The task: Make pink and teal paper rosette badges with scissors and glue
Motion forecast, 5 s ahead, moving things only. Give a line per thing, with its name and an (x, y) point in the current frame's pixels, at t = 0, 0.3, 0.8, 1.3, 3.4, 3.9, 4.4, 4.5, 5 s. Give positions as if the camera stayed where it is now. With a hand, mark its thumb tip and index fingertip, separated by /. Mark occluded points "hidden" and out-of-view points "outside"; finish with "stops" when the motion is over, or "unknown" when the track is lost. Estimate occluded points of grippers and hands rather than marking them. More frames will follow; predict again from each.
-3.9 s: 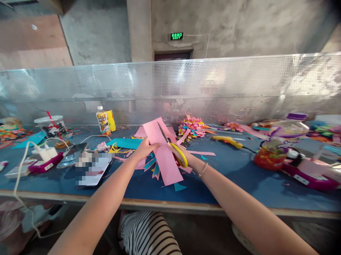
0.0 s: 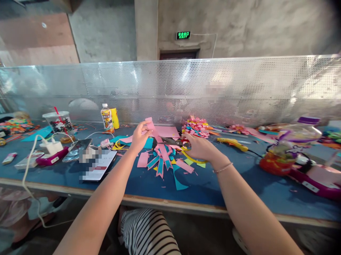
yellow-handled scissors: (179, 144) (180, 143) (177, 144) (175, 145) (197, 159) stops
pink paper strip: (153, 131) (155, 130) (159, 130) (159, 132) (149, 142) (156, 149) (151, 151) (151, 152) (151, 156)
yellow hot glue gun: (233, 143) (233, 143) (233, 143) (233, 143) (231, 142) (220, 132) (206, 120) (206, 116) (203, 123)
left hand: (153, 131)/(150, 122) (155, 132)/(153, 123) (159, 135)/(159, 125) (159, 136)/(159, 126) (151, 142)/(150, 144) (155, 148)/(154, 150) (153, 149)/(153, 149) (154, 151)/(155, 151) (155, 153)/(150, 153)
right hand: (184, 150)/(183, 138) (185, 149)/(184, 137) (183, 149)/(182, 141) (177, 151)/(179, 143) (235, 146)/(237, 144) unknown

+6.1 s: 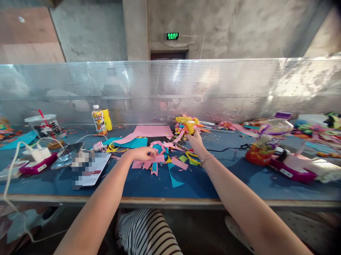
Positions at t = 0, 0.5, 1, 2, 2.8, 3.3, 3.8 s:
pink paper strip: (155, 159) (155, 154) (143, 142) (153, 147) (152, 143) (153, 141) (153, 141)
yellow hot glue gun: (188, 123) (188, 123) (184, 126) (176, 130) (177, 132) (176, 140) (190, 144)
left hand: (155, 160)/(154, 160) (152, 155)/(152, 156) (142, 143)/(142, 145) (154, 145)/(155, 148) (153, 141)/(153, 143) (155, 141)/(152, 141) (157, 141)/(154, 143)

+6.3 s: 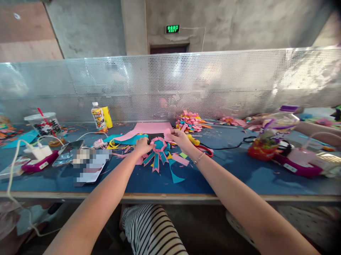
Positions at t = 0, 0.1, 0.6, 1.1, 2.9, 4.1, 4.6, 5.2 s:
pink paper strip: (168, 135) (166, 136) (155, 135) (155, 136) (153, 135) (167, 140) (177, 129) (181, 124)
yellow hot glue gun: (192, 140) (192, 140) (192, 140) (184, 131) (221, 131) (225, 137) (225, 137) hidden
pink and teal paper rosette: (158, 150) (158, 150) (158, 150) (158, 150) (158, 150) hidden (155, 140) (155, 136)
left hand: (156, 144)/(150, 142) (157, 142)/(152, 138) (159, 140)/(158, 139) (157, 141)/(157, 140) (155, 138)/(153, 140) unknown
right hand: (167, 134)/(171, 136) (166, 136)/(169, 137) (178, 134)/(182, 131) (183, 134)/(187, 129) (217, 136)/(229, 131) (166, 142)/(170, 142) (175, 131)/(176, 130) (183, 125)/(182, 125)

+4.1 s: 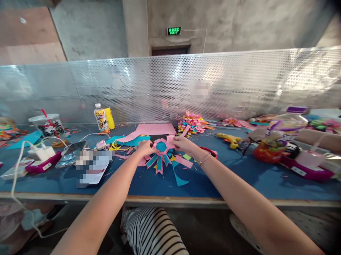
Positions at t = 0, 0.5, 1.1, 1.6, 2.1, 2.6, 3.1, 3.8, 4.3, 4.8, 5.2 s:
pink paper strip: (170, 141) (180, 130) (185, 125) (178, 134) (175, 134) hidden hidden hidden hidden hidden hidden
pink and teal paper rosette: hidden (157, 141) (158, 137) (159, 137) (160, 138) (161, 138) (159, 137) (159, 134) (156, 137) (156, 138) (159, 132)
right hand: (169, 143)/(173, 144) (178, 132)/(179, 132) (187, 127)/(186, 126) (177, 132)/(175, 132) (172, 137)/(170, 133) (171, 139)/(170, 135) (174, 140)/(172, 132) (167, 143)/(166, 140) (168, 146)/(158, 142) (168, 148)/(159, 141) (169, 139)/(167, 131)

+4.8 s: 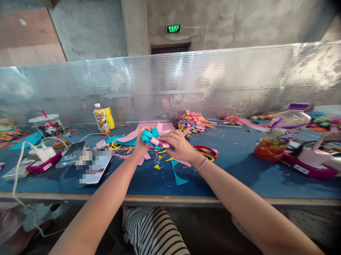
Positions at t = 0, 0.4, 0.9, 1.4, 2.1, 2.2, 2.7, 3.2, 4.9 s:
pink paper strip: hidden hidden hidden (145, 153) (145, 154) (145, 154) (142, 153) (144, 142) (147, 136)
pink and teal paper rosette: (155, 137) (158, 132) (163, 135) (168, 132) (164, 153) stops
right hand: (167, 147)/(158, 140) (168, 138)/(166, 130) (173, 129)/(175, 128) (178, 128)/(181, 127) (172, 146)/(170, 142) (174, 145)/(172, 140) (181, 142)/(178, 143) (177, 141)/(175, 143) (234, 131)/(242, 128)

